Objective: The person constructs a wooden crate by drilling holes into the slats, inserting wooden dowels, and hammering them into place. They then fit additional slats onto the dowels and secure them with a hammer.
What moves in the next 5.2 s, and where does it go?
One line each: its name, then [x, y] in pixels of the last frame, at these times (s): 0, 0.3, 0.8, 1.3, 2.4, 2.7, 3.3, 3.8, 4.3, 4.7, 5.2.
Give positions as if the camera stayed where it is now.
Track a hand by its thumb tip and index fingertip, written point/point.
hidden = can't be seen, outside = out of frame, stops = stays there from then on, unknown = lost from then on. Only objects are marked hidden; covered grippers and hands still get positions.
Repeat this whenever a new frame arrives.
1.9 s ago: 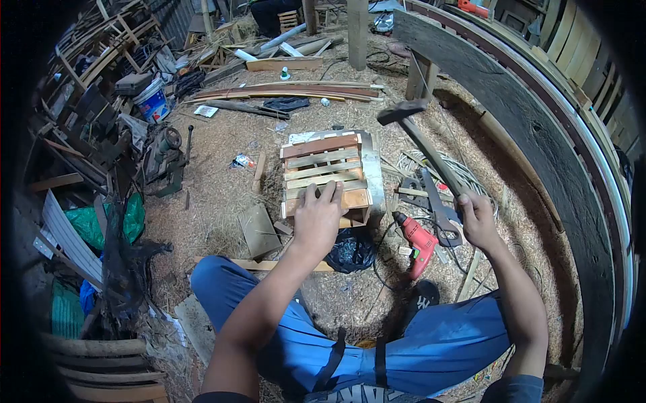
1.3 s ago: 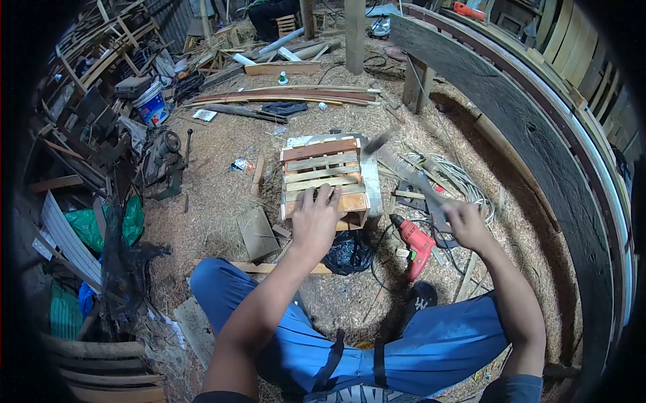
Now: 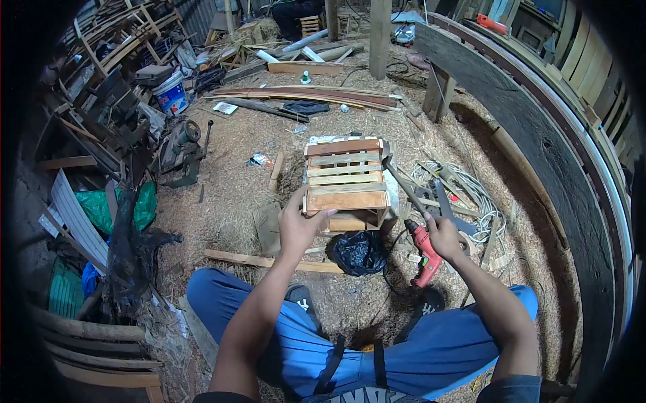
hammer with wooden handle: [406, 187] [404, 190] [396, 193] [395, 203] [401, 213] stops
red electric drill: [426, 248] [426, 248] [426, 248] [426, 248] [434, 246] [436, 246] [438, 240] [452, 239] [473, 198] [390, 182] [226, 171]
left hand: [330, 208]/[310, 187] [331, 209]/[312, 190] [331, 211]/[313, 190] [330, 211]/[314, 195] [359, 245]/[352, 241] [377, 248]/[370, 238] [380, 244]/[376, 239] [380, 243]/[376, 235] [366, 235]/[365, 231] [290, 187]/[294, 192] [308, 189]/[311, 192]
right hand: [426, 212]/[431, 226] [422, 218]/[424, 231] [404, 213]/[411, 221] [401, 219]/[405, 212] [439, 246]/[438, 245] [436, 250]/[449, 247] [429, 246]/[435, 242] [443, 241]/[452, 229] [477, 202]/[478, 187] [423, 175]/[429, 141] [335, 152]/[331, 120]

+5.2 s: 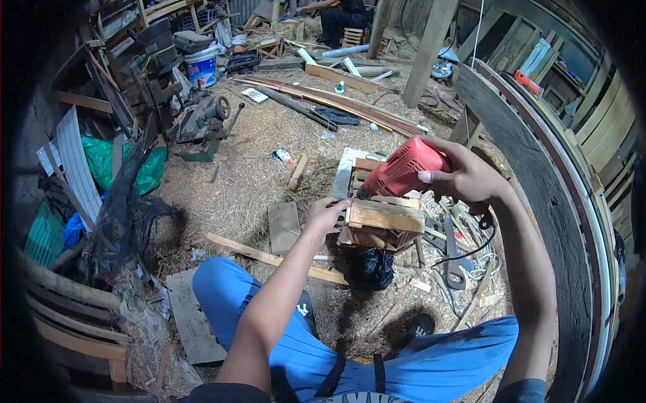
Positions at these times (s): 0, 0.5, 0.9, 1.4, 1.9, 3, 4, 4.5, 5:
red electric drill: [409, 169] [400, 166] [398, 165] [376, 165] [364, 172] stops
right hand: [420, 174]/[411, 143] [409, 171]/[404, 140] [409, 171]/[403, 140] [384, 180]/[368, 141] [373, 190]/[363, 163] [369, 184]/[356, 149] [372, 180]/[357, 149] stops

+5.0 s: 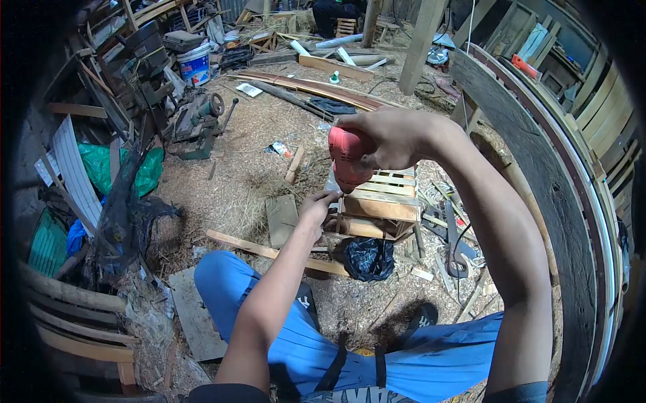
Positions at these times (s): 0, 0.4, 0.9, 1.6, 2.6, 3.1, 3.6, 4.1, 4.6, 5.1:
red electric drill: [349, 156] [354, 153] [355, 154] [364, 151] [467, 221] [446, 262] [436, 267] stops
right hand: [363, 168]/[342, 134] [365, 165]/[354, 133] [364, 166]/[349, 127] [373, 159]/[356, 117] [483, 231]/[475, 222] [461, 265]/[451, 259] [450, 269]/[436, 266] [441, 270]/[448, 274] [391, 263]/[392, 262] [374, 260]/[375, 255]

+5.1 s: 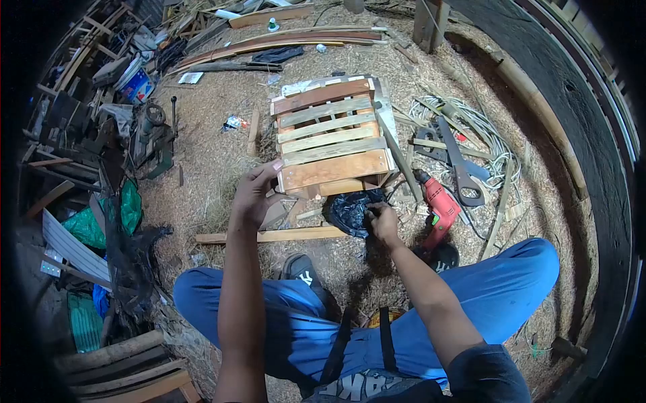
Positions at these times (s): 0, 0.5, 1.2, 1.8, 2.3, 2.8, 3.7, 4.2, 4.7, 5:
small wooden dowel: hidden hidden hidden [340, 203] [277, 163] [275, 164] [280, 163] [286, 161] hidden hidden
left hand: [277, 161]/[285, 159] [277, 162]/[282, 159] [279, 159]/[287, 157] [278, 159]/[283, 158] [280, 158]/[284, 157] [282, 158]/[286, 159] [278, 164]/[280, 156] [282, 166]/[282, 157] [286, 172]/[281, 158] [286, 172]/[282, 158]
right hand: [368, 211]/[368, 205] [367, 207]/[370, 203] [374, 203]/[374, 204] [346, 203]/[347, 198] [283, 157]/[286, 152] [280, 161]/[280, 153] [299, 172]/[281, 161] [321, 146]/[291, 128] [429, 142]/[417, 127] [408, 165]/[411, 154]

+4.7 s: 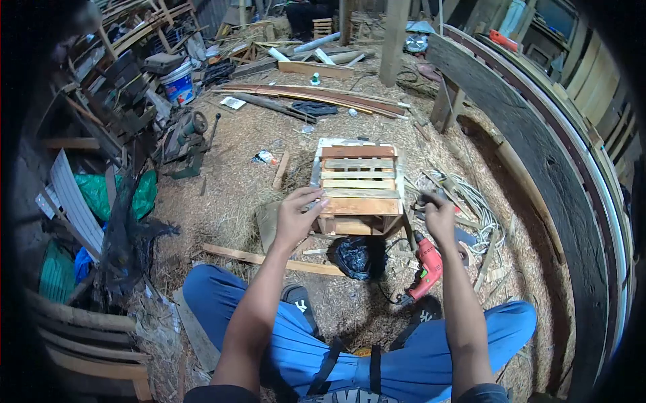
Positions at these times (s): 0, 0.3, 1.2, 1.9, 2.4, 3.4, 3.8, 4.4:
hammer with wooden handle: [407, 224] [401, 201] [429, 173] [361, 191] [353, 193] [348, 202] [362, 173] [345, 197]
left hand: [324, 201]/[322, 190] [323, 201]/[322, 190] [329, 217]/[324, 190] [329, 219]/[322, 192] [328, 219]/[320, 192] [333, 217]/[303, 181] stops
right hand: [429, 201]/[422, 189] [409, 219]/[413, 212] [429, 201]/[429, 198] [408, 222]/[392, 197] [402, 223]/[385, 197] [410, 235]/[380, 210] [406, 219]/[392, 188] [405, 218]/[386, 188]

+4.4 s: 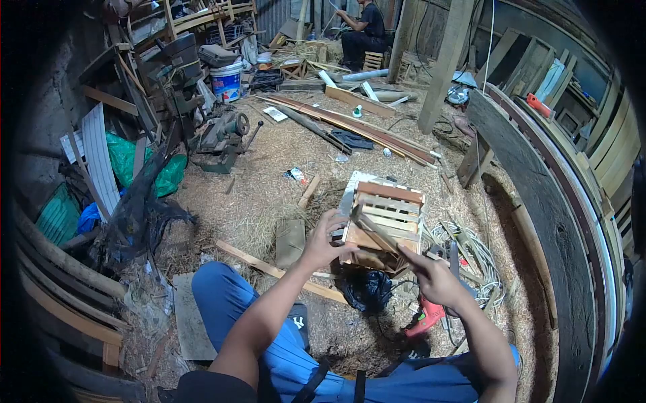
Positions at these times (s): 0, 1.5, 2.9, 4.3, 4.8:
hammer with wooden handle: [378, 231] [377, 236] [380, 234] [431, 221] [422, 234]
left hand: [357, 248]/[339, 208] [357, 246]/[339, 210] [359, 247]/[342, 211] [346, 222]/[343, 214] [348, 206]/[350, 206]
right hand: [423, 260]/[413, 230] [427, 275]/[404, 245] [421, 270]/[405, 246] [431, 245]/[423, 255] [419, 245]/[424, 237]

